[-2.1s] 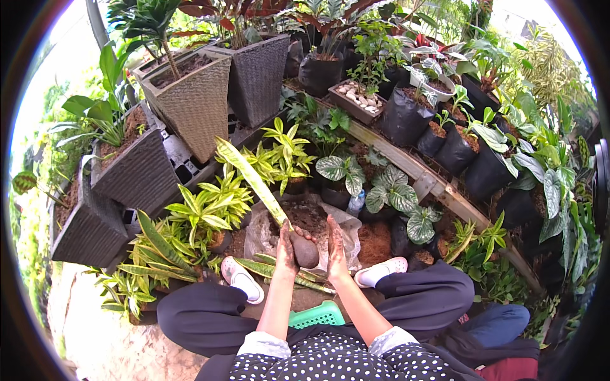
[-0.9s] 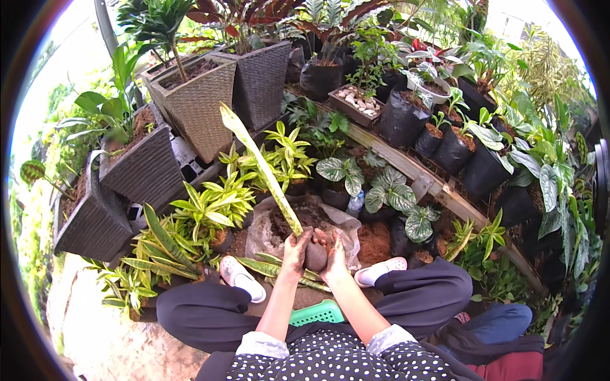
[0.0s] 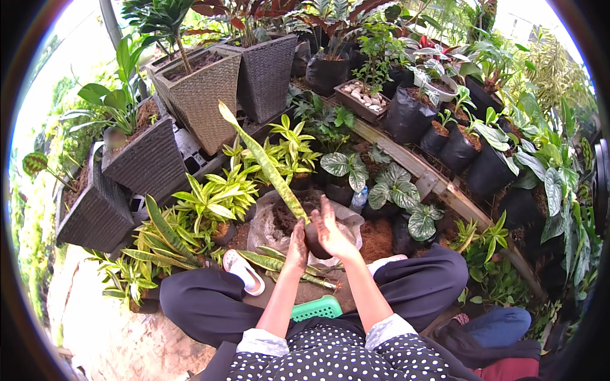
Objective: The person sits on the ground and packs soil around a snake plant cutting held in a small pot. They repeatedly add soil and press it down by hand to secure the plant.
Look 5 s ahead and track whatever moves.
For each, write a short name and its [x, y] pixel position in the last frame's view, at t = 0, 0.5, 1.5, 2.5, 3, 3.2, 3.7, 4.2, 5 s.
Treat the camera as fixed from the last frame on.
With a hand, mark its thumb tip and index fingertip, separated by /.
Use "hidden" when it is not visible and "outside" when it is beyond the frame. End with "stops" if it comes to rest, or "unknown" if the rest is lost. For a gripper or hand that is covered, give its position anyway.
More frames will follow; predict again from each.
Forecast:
snake plant cutting with soil ball: [315, 240] [298, 231] [287, 237] [290, 229] [299, 222] [296, 224] [274, 187] [297, 217] [288, 211]
small clump of wet soil: hidden hidden hidden [317, 220] [320, 199] [325, 187] [330, 169] [334, 164] [326, 170]
left hand: [296, 222]/[303, 214] [292, 208]/[304, 208] [275, 229]/[278, 232] [276, 219]/[284, 219] [280, 203]/[290, 208] [274, 201]/[285, 204] [249, 166]/[270, 168] [282, 181]/[302, 192] [272, 178]/[291, 186]
right hand: [316, 217]/[317, 197] [349, 190]/[341, 185] [310, 223]/[314, 215] [315, 214]/[313, 212] [319, 193]/[315, 193] [326, 180]/[317, 178] [331, 163]/[324, 162] [336, 164]/[330, 155] [327, 163]/[322, 163]

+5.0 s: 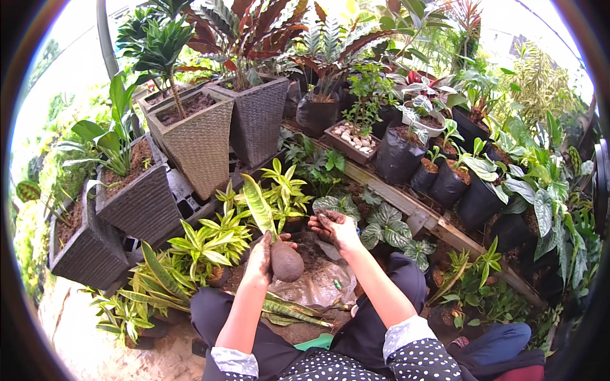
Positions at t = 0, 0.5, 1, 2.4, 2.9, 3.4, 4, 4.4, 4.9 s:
small clump of wet soil: [321, 220] [322, 224] [317, 223] [317, 225] [323, 211] [330, 205] [325, 208] [325, 207] [321, 204]
right hand: [321, 213]/[316, 212] [320, 217]/[316, 217] [317, 219]/[312, 217] [324, 219]/[314, 219] [327, 207]/[322, 205] [330, 200]/[329, 197] [324, 206]/[325, 201] [326, 202]/[323, 200] [322, 188]/[324, 195]

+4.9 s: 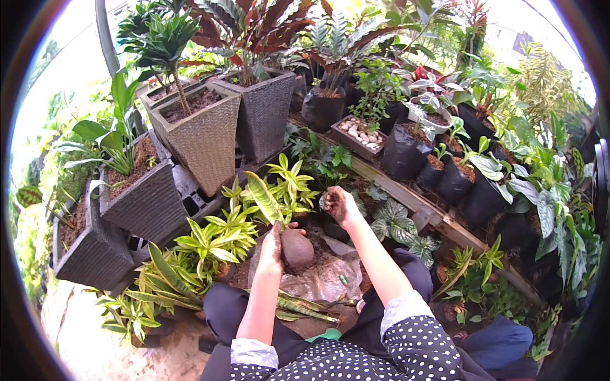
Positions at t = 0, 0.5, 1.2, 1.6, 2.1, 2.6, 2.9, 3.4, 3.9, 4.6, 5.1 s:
small clump of wet soil: [330, 202] [329, 225] [328, 226] [332, 225] [321, 224] [318, 223] [319, 225] [324, 221] [326, 228] stops
right hand: [331, 186]/[333, 193] [325, 213]/[332, 214] [321, 220]/[326, 217] [324, 227]/[334, 219] [321, 216]/[313, 214] [322, 216]/[313, 212] [321, 217]/[315, 214] [323, 213]/[319, 212] [323, 214]/[318, 215] [325, 224]/[316, 211] [325, 221]/[317, 218]

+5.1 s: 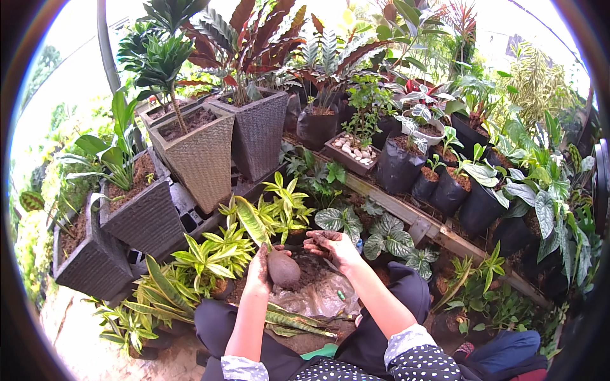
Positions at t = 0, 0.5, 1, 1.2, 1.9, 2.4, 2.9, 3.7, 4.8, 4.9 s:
small clump of wet soil: [318, 244] [321, 241] [319, 240] [315, 239] [309, 237] [311, 234] [311, 236] [312, 241] [314, 237] [314, 233]

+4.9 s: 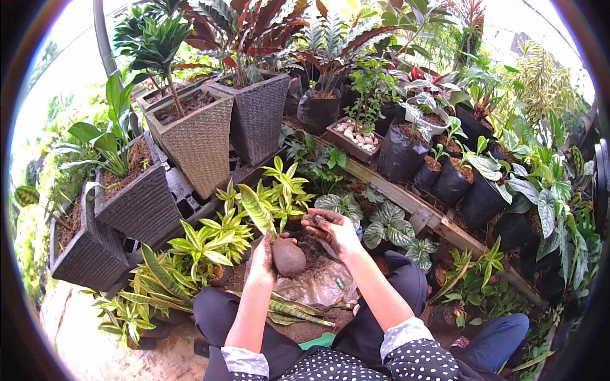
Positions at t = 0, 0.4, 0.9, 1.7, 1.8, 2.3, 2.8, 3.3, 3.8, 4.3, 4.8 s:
snake plant cutting with soil ball: hidden [287, 258] [289, 256] [286, 260] [287, 260] [288, 262] [293, 264] [289, 265] [288, 260] [298, 256] [304, 255]
small clump of wet soil: [315, 220] [318, 220] [322, 221] [319, 222] [319, 221] [318, 226] [319, 225] [322, 223] [315, 221] [323, 219] [329, 223]
right hand: [317, 218]/[311, 210] [316, 220]/[313, 208] [317, 216]/[315, 212] [325, 209]/[317, 211] [321, 211]/[313, 209] [314, 219]/[308, 211] [326, 210]/[308, 212] [327, 211]/[314, 209] [317, 216]/[312, 210] [323, 213]/[318, 208] [329, 211]/[323, 208]

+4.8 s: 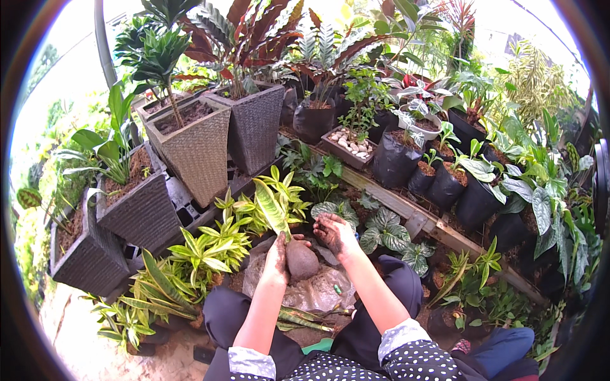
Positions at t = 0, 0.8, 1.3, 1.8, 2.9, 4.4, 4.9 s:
snake plant cutting with soil ball: [300, 260] [295, 259] [305, 253] [306, 259] [318, 248] [308, 258] [305, 258]
small clump of wet soil: [324, 229] [322, 216] [334, 215] [330, 223] [339, 226] hidden hidden
left hand: [283, 231]/[300, 236] [270, 228]/[294, 233] [276, 225]/[300, 226] [286, 228]/[303, 231] [294, 230]/[302, 230] [275, 238]/[288, 231] [276, 235]/[287, 228]
right hand: [324, 217]/[318, 214] [325, 216]/[319, 208] [333, 216]/[332, 204] [329, 222]/[328, 212] [352, 222]/[342, 216] [342, 235]/[321, 227] [315, 246]/[307, 231]

